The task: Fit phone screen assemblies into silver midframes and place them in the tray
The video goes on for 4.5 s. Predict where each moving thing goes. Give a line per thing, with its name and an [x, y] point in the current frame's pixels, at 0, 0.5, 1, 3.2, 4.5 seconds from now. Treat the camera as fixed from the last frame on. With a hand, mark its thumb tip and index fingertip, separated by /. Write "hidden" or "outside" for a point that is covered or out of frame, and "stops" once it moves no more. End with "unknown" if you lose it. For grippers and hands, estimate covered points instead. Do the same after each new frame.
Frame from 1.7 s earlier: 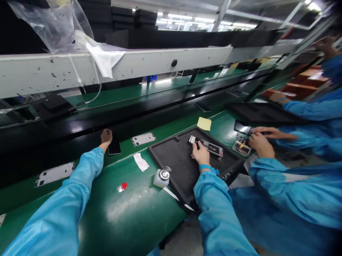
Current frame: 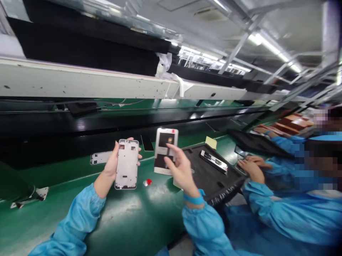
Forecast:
silver phone midframe: [127, 164] [131, 170] [142, 167] [122, 194] [100, 160]
phone screen assembly: [166, 151] [138, 139] [154, 141] [167, 145] [129, 163]
left hand: [118, 139]/[133, 139] [112, 146]/[136, 140] [146, 175]/[149, 149] [97, 143]/[128, 138] [77, 136]/[91, 125]
right hand: [165, 156]/[166, 145] [145, 149]/[147, 131] [163, 142]/[160, 139] [166, 162]/[145, 148] [132, 183]/[128, 159]

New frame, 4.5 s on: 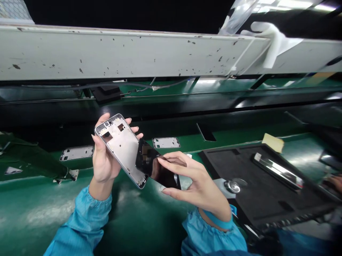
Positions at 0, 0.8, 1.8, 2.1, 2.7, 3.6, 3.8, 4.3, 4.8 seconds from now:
silver phone midframe: [122, 149] [135, 151] [135, 153] [155, 172] [156, 171] [120, 146] [121, 146] [118, 145] [117, 146]
phone screen assembly: [158, 167] [144, 148] [133, 153] [152, 172] [153, 171] [118, 146] [119, 146] [116, 145] [114, 146]
left hand: [94, 131]/[111, 115] [121, 143]/[123, 125] [116, 126]/[137, 123] [149, 137]/[167, 145] [156, 145]/[166, 145] [86, 121]/[108, 120] [81, 122]/[105, 121] [75, 126]/[102, 121] [74, 125]/[105, 120]
right hand: [159, 190]/[156, 160] [145, 176]/[148, 141] [142, 161]/[145, 134] [173, 146]/[155, 160] [174, 146]/[163, 163] [142, 158]/[149, 177] [134, 165]/[142, 182] [122, 177]/[131, 190] [145, 156]/[146, 172]

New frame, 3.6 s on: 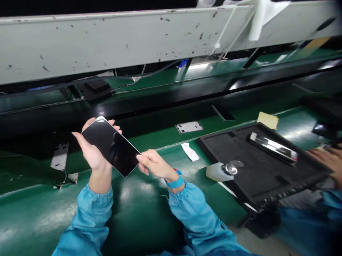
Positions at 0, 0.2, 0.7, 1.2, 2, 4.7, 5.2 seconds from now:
silver phone midframe: [111, 146] [112, 146] [109, 145] [107, 147] [147, 164] hidden hidden
phone screen assembly: [111, 146] [112, 145] [109, 145] [107, 146] [139, 163] [205, 114] [205, 114]
silver phone midframe: [189, 127] [189, 127] [189, 127] [189, 127] [189, 127] [196, 123] [161, 132]
phone screen assembly: [273, 147] [273, 147] [273, 147] [273, 147] [273, 147] [279, 139] [285, 148]
left hand: [71, 125]/[95, 120] [64, 128]/[92, 122] [58, 132]/[87, 123] [56, 131]/[90, 121] [141, 131]/[152, 137] [193, 115]/[176, 107] [151, 108]/[152, 105]
right hand: [135, 155]/[145, 173] [128, 163]/[140, 178] [117, 177]/[129, 188] [138, 152]/[142, 167] [159, 133]/[139, 144] [286, 145]/[293, 152] [284, 138]/[300, 151]

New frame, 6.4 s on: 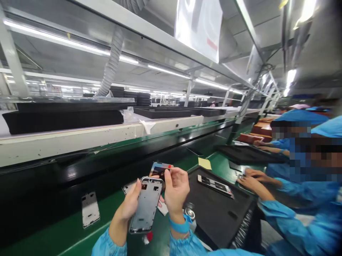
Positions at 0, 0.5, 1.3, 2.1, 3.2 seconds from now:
silver phone midframe: [146, 206] [162, 186] [130, 169] [135, 203] [126, 190]
phone screen assembly: [160, 173] [168, 173] [129, 157] [147, 166] [154, 176]
left hand: [139, 177]/[157, 177] [162, 193]/[167, 178] [126, 170]/[132, 161] [118, 171]/[145, 166] [105, 171]/[123, 160]
right hand: [166, 169]/[171, 169] [176, 166]/[173, 170] [147, 233]/[152, 241] [148, 182]/[156, 206] [163, 185]/[143, 183]

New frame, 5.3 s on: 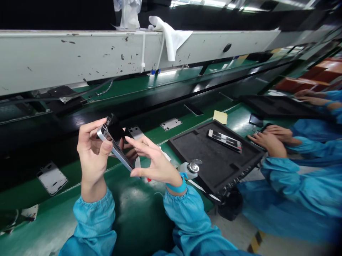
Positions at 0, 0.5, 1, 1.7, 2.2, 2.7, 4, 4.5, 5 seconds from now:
silver phone midframe: [115, 149] [113, 149] [147, 163] [153, 162] [108, 144] [104, 142] [131, 134] hidden hidden
phone screen assembly: [120, 139] [115, 140] [142, 162] [143, 161] [103, 144] [101, 142] [130, 134] [137, 134] [141, 133]
silver phone midframe: [137, 134] [137, 134] [137, 134] [137, 134] [137, 134] [137, 134] [137, 134] [165, 118] [167, 117]
left hand: [104, 138]/[102, 122] [105, 135]/[105, 119] [138, 128]/[157, 136] [156, 136]/[162, 139] [73, 124]/[89, 116] [62, 126]/[80, 116] [129, 114]/[128, 114] [137, 125]/[133, 122] [142, 127]/[138, 123]
right hand: [127, 179]/[122, 137] [114, 177]/[113, 142] [166, 131]/[149, 149] [166, 133]/[157, 152] [127, 149]/[134, 167] [118, 152]/[130, 168] [184, 128]/[183, 127] [166, 131]/[171, 119] [169, 130]/[172, 118]

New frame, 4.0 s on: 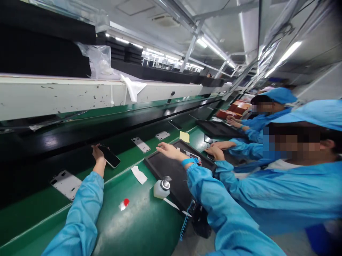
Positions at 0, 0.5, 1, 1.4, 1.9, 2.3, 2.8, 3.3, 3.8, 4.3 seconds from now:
phone screen assembly: [108, 156] [117, 155] [121, 154] [123, 152] [130, 145] stops
silver phone midframe: [141, 144] [142, 143] [142, 142] [142, 139] [135, 146] [127, 149] [120, 151] [109, 162] [109, 165] [114, 165]
phone screen assembly: [191, 156] [191, 156] [191, 156] [191, 156] [191, 156] [191, 156] [191, 156] [191, 156] [187, 154] [181, 164]
left hand: [108, 136]/[106, 136] [116, 146]/[112, 143] [121, 147]/[117, 144] [121, 142]/[120, 138] [162, 178]/[160, 179] [158, 190]/[156, 179] [124, 169]/[119, 167] [104, 145]/[114, 147] [108, 151]/[115, 149] [113, 151]/[121, 152]
right hand: [157, 149]/[156, 148] [143, 151]/[148, 140] [146, 150]/[148, 139] [148, 148]/[148, 135] [143, 153]/[142, 144] [136, 159]/[134, 148] [130, 173]/[132, 154] [157, 161]/[160, 150] [187, 159]/[187, 155] [187, 169]/[180, 165]

